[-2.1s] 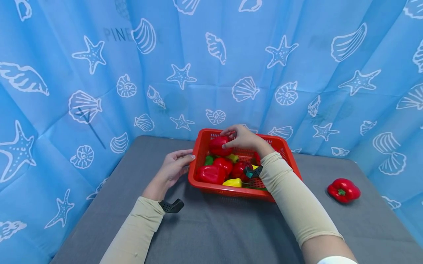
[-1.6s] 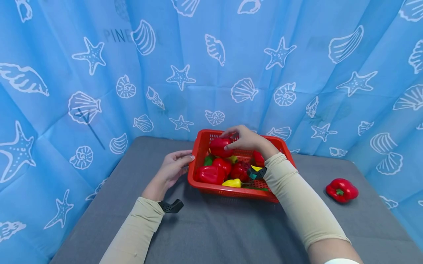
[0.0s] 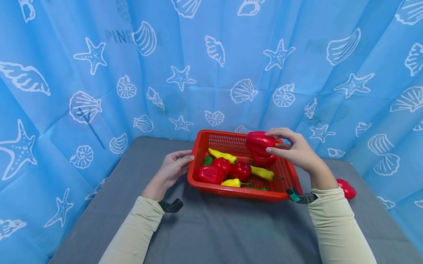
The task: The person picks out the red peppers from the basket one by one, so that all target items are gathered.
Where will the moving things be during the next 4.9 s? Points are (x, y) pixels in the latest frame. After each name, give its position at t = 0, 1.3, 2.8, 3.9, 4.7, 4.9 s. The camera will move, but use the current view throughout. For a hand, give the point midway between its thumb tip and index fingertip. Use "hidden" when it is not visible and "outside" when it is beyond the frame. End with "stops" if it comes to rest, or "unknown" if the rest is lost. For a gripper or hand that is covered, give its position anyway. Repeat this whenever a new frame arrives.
red bell pepper: (260, 144) (306, 153) (316, 164) (316, 168) stops
right hand: (271, 142) (316, 152) (328, 164) (326, 168) stops

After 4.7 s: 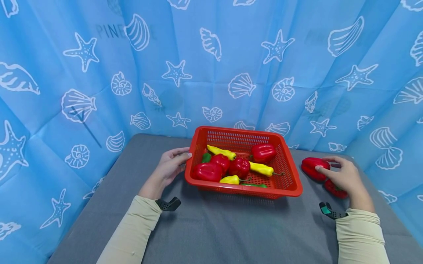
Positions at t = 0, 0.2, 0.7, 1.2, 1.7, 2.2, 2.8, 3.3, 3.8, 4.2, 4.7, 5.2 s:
right hand: (326, 163) (326, 162) (324, 158) (320, 154) (313, 152) (305, 151) (290, 153) (273, 154) (250, 158) (233, 162) (217, 166) (210, 169)

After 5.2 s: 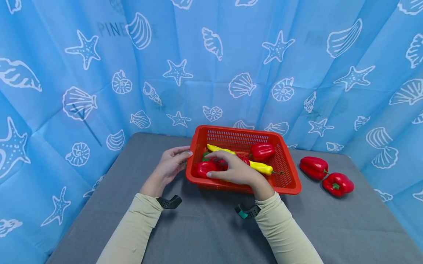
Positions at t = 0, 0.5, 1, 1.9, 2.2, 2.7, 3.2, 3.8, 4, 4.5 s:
large red bell pepper: (208, 170) (208, 170) (207, 170) (207, 170) (207, 170) (207, 170) (207, 170) (209, 167) (212, 164) (220, 157)
right hand: (211, 167) (211, 169) (210, 169) (210, 168) (211, 166) (212, 166) (212, 165) (215, 161) (218, 157) (227, 150)

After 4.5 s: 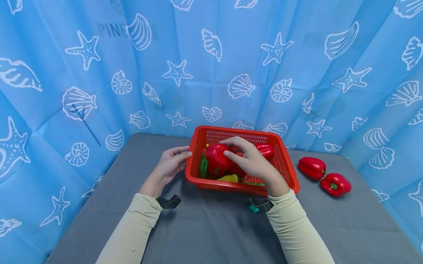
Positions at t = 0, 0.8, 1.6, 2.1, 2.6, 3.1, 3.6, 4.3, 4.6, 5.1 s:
large red bell pepper: (219, 157) (248, 153) (288, 158) (312, 164) (334, 173) (352, 184) (357, 193) (354, 206) (350, 208) (348, 209)
right hand: (226, 150) (256, 147) (297, 153) (324, 158) (344, 166) (365, 179) (371, 186) (362, 198) (359, 200) (357, 201)

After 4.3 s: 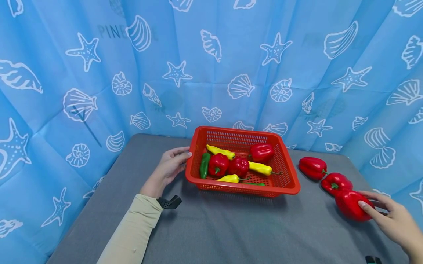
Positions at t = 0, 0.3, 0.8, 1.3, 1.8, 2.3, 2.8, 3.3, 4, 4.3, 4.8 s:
large red bell pepper: (354, 205) (351, 208) (349, 209) (346, 206) stops
right hand: (364, 198) (361, 200) (358, 201) (360, 200) (359, 196) (348, 185) (328, 173) (304, 164) (267, 159) (256, 160) (249, 162)

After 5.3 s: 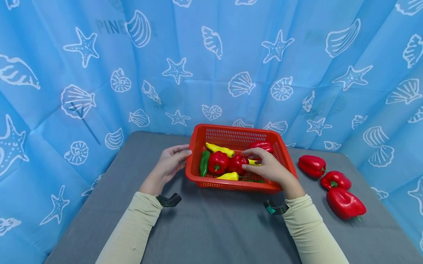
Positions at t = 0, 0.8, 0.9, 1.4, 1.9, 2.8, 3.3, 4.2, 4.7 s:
small dark red bell pepper: (238, 165) (238, 165) (238, 165) (238, 164) (238, 165) (239, 164) (239, 164) (243, 158) (252, 153)
right hand: (247, 161) (243, 160) (242, 162) (242, 163) (243, 163) (242, 165) (242, 164) (249, 157) (260, 151)

